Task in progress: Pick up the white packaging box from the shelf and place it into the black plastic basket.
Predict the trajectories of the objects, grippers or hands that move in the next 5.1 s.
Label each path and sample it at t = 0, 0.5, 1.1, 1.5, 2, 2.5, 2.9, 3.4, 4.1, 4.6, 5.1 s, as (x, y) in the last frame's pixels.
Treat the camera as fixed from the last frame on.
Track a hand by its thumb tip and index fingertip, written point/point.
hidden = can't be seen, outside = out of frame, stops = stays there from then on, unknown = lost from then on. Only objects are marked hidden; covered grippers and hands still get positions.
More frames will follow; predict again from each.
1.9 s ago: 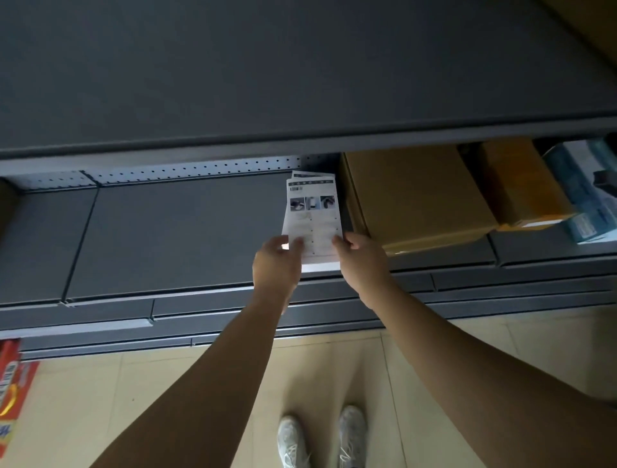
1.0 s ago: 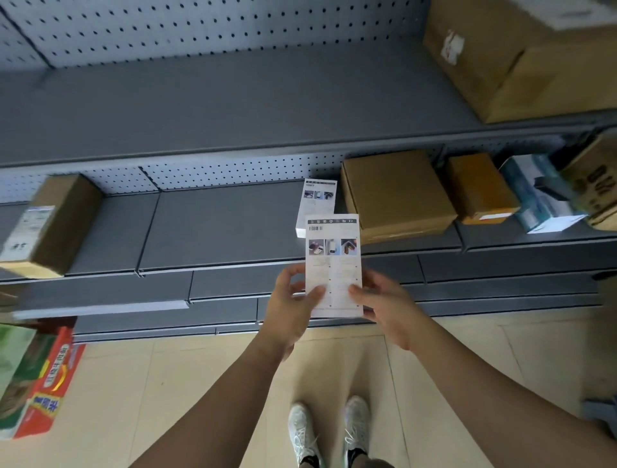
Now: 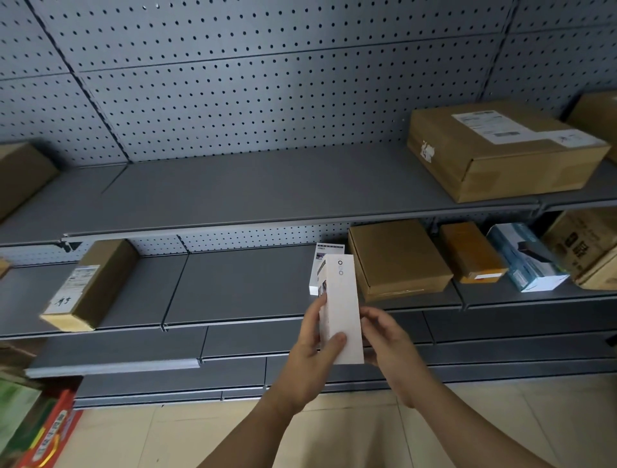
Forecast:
white packaging box with red-marked label: (340, 308) (342, 311) (344, 336) (343, 295) (359, 296) (367, 309) (382, 303) (367, 280) outside outside outside
left hand: (346, 332)/(330, 295) (335, 332)/(323, 300) (311, 299)/(306, 277) (307, 303)/(301, 283) (346, 315)/(331, 294) (351, 315)/(341, 286) (333, 297)/(340, 285) (279, 304)/(278, 294) outside outside outside
right hand: (363, 320)/(354, 311) (352, 324)/(359, 301) (363, 341)/(357, 309) (383, 299)/(402, 281) (372, 295)/(383, 271) (376, 310)/(385, 286) (394, 303)/(402, 277) (385, 272)/(381, 246) outside outside outside

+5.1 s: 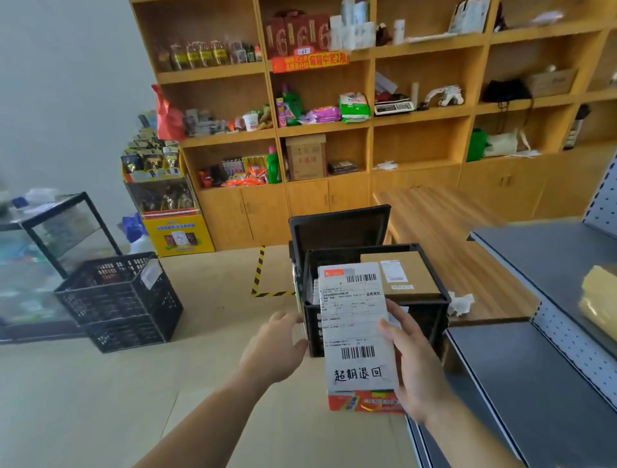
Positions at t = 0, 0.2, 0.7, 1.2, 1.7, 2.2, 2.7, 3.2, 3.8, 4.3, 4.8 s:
white packaging box with red-marked label: (357, 327) (354, 292) (332, 239) (329, 256) (327, 273) (323, 275) (322, 275) (323, 258) hidden hidden hidden
left hand: (307, 340)/(304, 318) (310, 321)/(307, 304) (313, 268)/(313, 263) (316, 269)/(322, 270) (324, 285)/(321, 283) (327, 293)/(323, 285) (321, 293)/(320, 278) (322, 242)/(323, 237) (382, 222)/(388, 216) outside unknown
right hand: (382, 322)/(379, 303) (374, 290)/(371, 276) (348, 245)/(350, 237) (340, 260)/(341, 258) (337, 281)/(333, 277) (332, 286)/(332, 280) (332, 287)/(330, 281) (334, 236)/(335, 230) (393, 223)/(404, 218) outside unknown

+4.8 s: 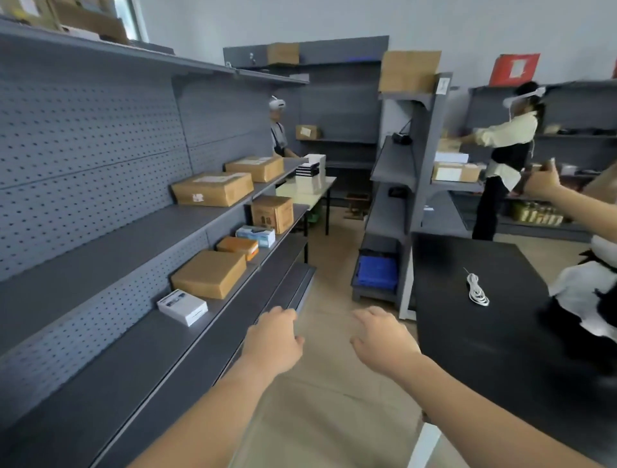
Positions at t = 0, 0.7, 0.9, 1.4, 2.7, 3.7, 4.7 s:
white packaging box with blue-marked label: (182, 307) (182, 307) (182, 307) (182, 307) (202, 320) (218, 289) (227, 277)
left hand: (301, 332)/(296, 315) (285, 262)/(283, 256) (255, 266)/(251, 261) (214, 287)/(207, 290) (201, 315)/(199, 315) (232, 276)/(219, 276) (231, 265)/(223, 261)
right hand: (354, 336)/(353, 311) (312, 256)/(316, 246) (278, 258)/(277, 250) (230, 270)/(222, 268) (210, 304)/(209, 308) (230, 271)/(224, 277) (236, 267)/(230, 265)

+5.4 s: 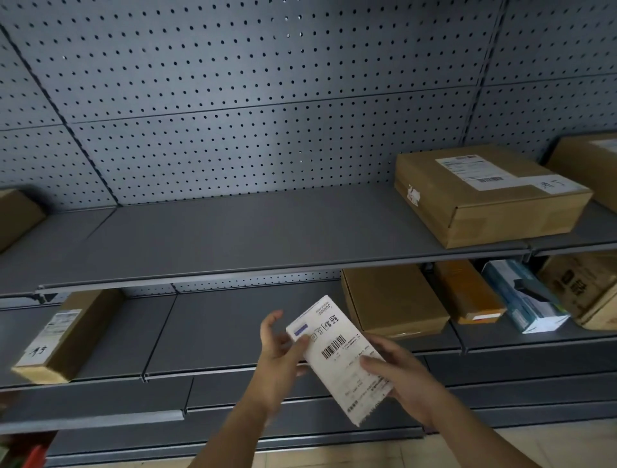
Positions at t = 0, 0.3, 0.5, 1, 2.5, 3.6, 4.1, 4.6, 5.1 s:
white packaging box with blue-marked label: (341, 359) (341, 342) (343, 336) (351, 360) (369, 345) (206, 393) outside outside outside
left hand: (308, 338)/(291, 316) (306, 340)/(300, 327) (313, 350)/(301, 334) (337, 344)/(340, 329) (313, 336)/(308, 313) (136, 445)/(125, 416) outside outside outside
right hand: (360, 365)/(356, 339) (368, 343)/(376, 317) (368, 343)/(384, 325) (373, 326)/(370, 304) (391, 338)/(389, 320) (230, 376)/(215, 354) outside outside outside

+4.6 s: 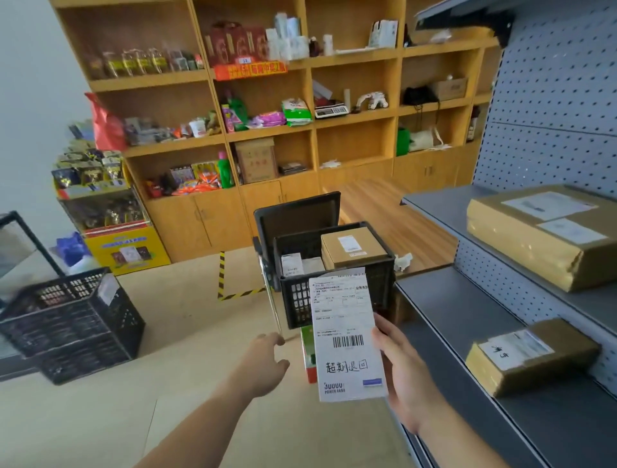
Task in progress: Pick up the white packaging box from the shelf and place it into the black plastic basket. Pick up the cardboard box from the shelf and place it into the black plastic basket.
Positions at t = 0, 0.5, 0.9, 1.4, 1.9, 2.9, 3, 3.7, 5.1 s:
white packaging box with blue-marked label: (348, 337) (343, 256) (323, 231) (311, 229) (304, 238) (312, 253) (312, 256) (310, 256) hidden
left hand: (285, 359)/(283, 339) (302, 283)/(299, 275) (297, 253)/(296, 249) (295, 238)/(297, 243) (300, 246)/(301, 248) (304, 258)/(304, 259) (301, 262)/(300, 261) (295, 272)/(297, 261) (379, 234)/(390, 232)
right hand: (374, 329)/(367, 313) (359, 248)/(352, 243) (335, 225)/(331, 221) (320, 223)/(318, 222) (313, 236)/(314, 235) (314, 268)/(308, 260) (314, 270)/(309, 261) (311, 266)/(306, 261) (386, 241)/(403, 237)

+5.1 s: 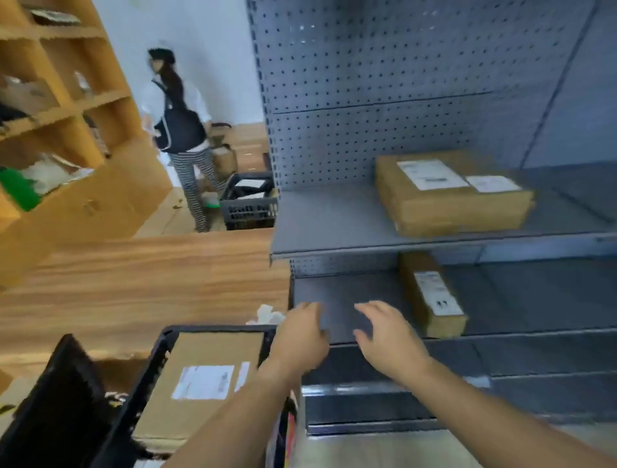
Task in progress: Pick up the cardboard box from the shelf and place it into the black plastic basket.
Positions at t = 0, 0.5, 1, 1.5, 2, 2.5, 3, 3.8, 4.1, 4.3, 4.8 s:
left hand: (327, 328)/(324, 310) outside outside outside outside outside outside outside outside outside outside
right hand: (356, 326)/(356, 300) outside outside unknown

